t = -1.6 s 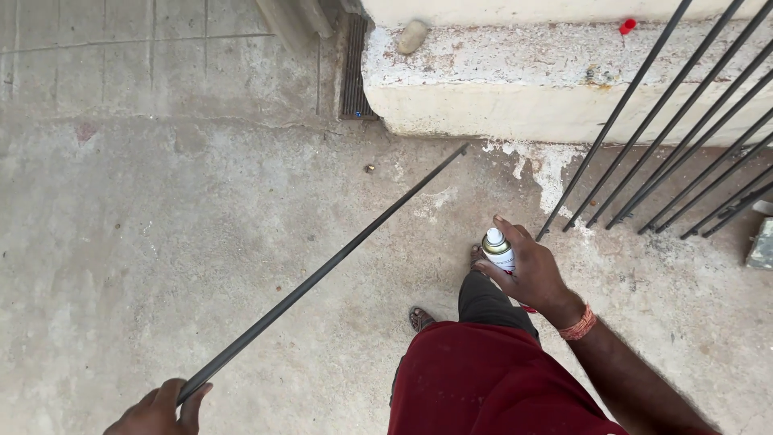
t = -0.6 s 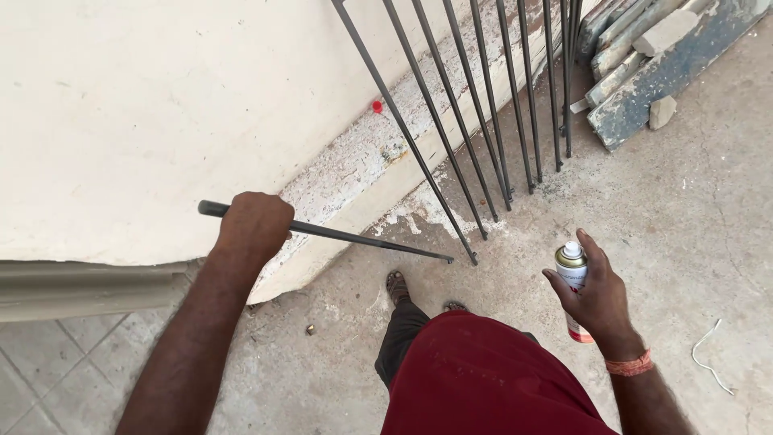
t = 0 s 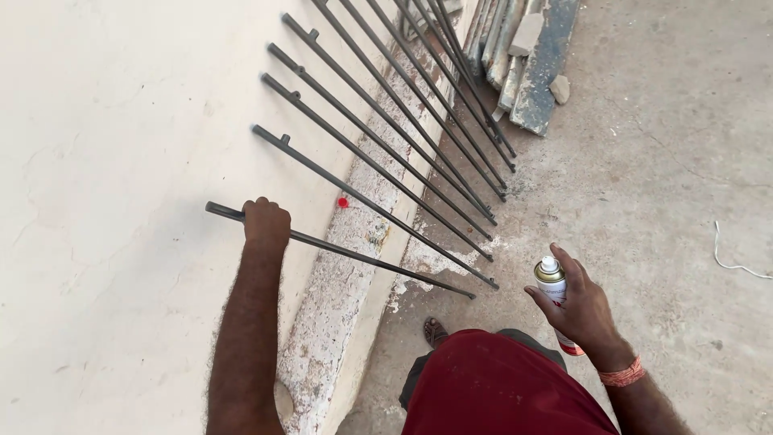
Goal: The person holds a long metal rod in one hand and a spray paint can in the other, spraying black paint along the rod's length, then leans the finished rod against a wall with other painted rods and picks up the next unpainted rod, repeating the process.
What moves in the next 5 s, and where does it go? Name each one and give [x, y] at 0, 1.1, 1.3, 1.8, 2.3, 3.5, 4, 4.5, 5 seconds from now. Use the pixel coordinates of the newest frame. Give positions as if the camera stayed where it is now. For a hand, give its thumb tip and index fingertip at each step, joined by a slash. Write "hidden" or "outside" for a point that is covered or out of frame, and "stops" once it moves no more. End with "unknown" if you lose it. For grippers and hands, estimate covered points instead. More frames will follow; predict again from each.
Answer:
long black metal rod: [339, 250] [334, 241] [334, 240] [328, 238] stops
white and red spray paint can: [557, 300] [537, 312] [540, 313] [483, 285] [389, 293] [491, 289] [738, 253] outside outside
left hand: [278, 227]/[275, 224] [289, 224]/[282, 207] [305, 225]/[294, 203] [460, 331]/[449, 287] [397, 297]/[393, 284] [488, 330]/[464, 283] [436, 339]/[428, 312] unknown
right hand: [530, 293]/[558, 246] [512, 311]/[539, 265] [513, 314]/[543, 269] [469, 299]/[492, 244] [451, 305]/[476, 243] [482, 275]/[487, 254] [766, 246]/[693, 231] outside outside

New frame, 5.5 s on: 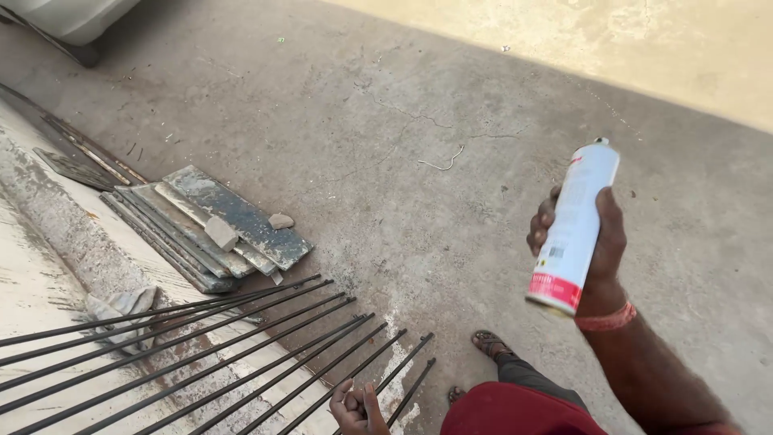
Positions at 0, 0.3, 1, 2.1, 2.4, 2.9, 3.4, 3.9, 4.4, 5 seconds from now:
white and red spray paint can: [574, 226] [620, 237] [573, 353] [509, 302] [529, 300] [462, 239] [517, 284] [517, 317] [457, 274] [456, 273]
left hand: [373, 392]/[353, 389] [386, 384]/[371, 380] [414, 355]/[402, 348] [500, 270]/[492, 258] [528, 273]/[513, 258] [484, 239]/[467, 223] [532, 286]/[517, 250] [512, 300]/[497, 267] [465, 276]/[455, 248] [459, 278]/[450, 247]
right hand: [594, 212]/[542, 215] [663, 202]/[602, 206] [615, 315]/[569, 285] outside outside outside outside outside stops

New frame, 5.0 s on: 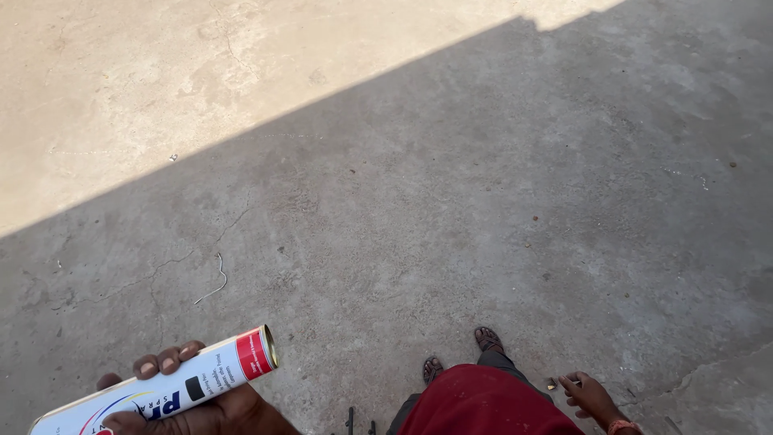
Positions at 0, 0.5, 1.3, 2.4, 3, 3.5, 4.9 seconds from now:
white and red spray paint can: [157, 394] [220, 359] [262, 377] [181, 388] [187, 391] [182, 397] [236, 381]
left hand: [144, 403]/[144, 372] [203, 372]/[196, 336] [204, 389]/[197, 345] [171, 401]/[173, 365] [166, 409]/[156, 379] [125, 394]/[145, 372] [217, 382]/[231, 342]
right hand: [558, 382]/[568, 389] [559, 378]/[569, 385] [564, 382]/[574, 388] [569, 388]/[577, 394] [569, 392]/[578, 399] [567, 396]/[575, 401] [567, 432]/outside

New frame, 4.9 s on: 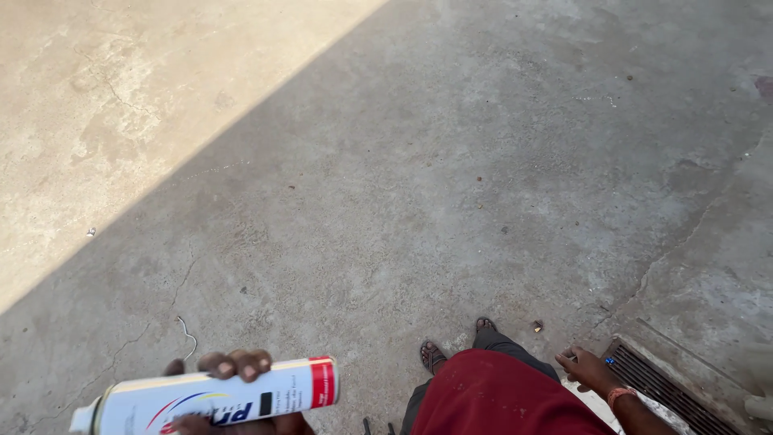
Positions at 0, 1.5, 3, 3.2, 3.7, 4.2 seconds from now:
white and red spray paint can: [211, 398] [323, 276] [354, 268] [416, 303] [357, 289] [374, 277]
left hand: [190, 404]/[198, 359] [314, 282]/[316, 243] [367, 269]/[368, 234] [367, 279]/[374, 248] [313, 258]/[330, 253] [366, 272]/[368, 243]
right hand: [553, 355]/[561, 358] [601, 411]/[604, 417] [600, 389]/[605, 393] [600, 389]/[605, 395] [601, 385]/[605, 390] [605, 391]/[610, 395]

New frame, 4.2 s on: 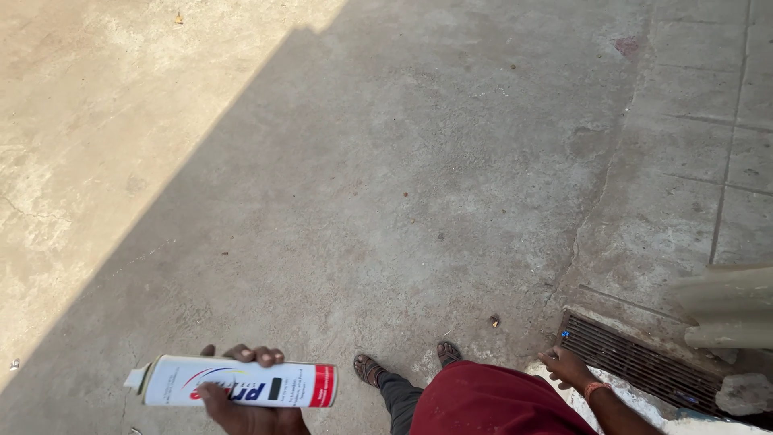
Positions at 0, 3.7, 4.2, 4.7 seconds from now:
white and red spray paint can: [237, 382] [540, 193] [470, 259] [414, 191]
right hand: [539, 353]/[548, 355] [556, 185]/[539, 174] [466, 271]/[458, 241] [419, 183]/[411, 183]

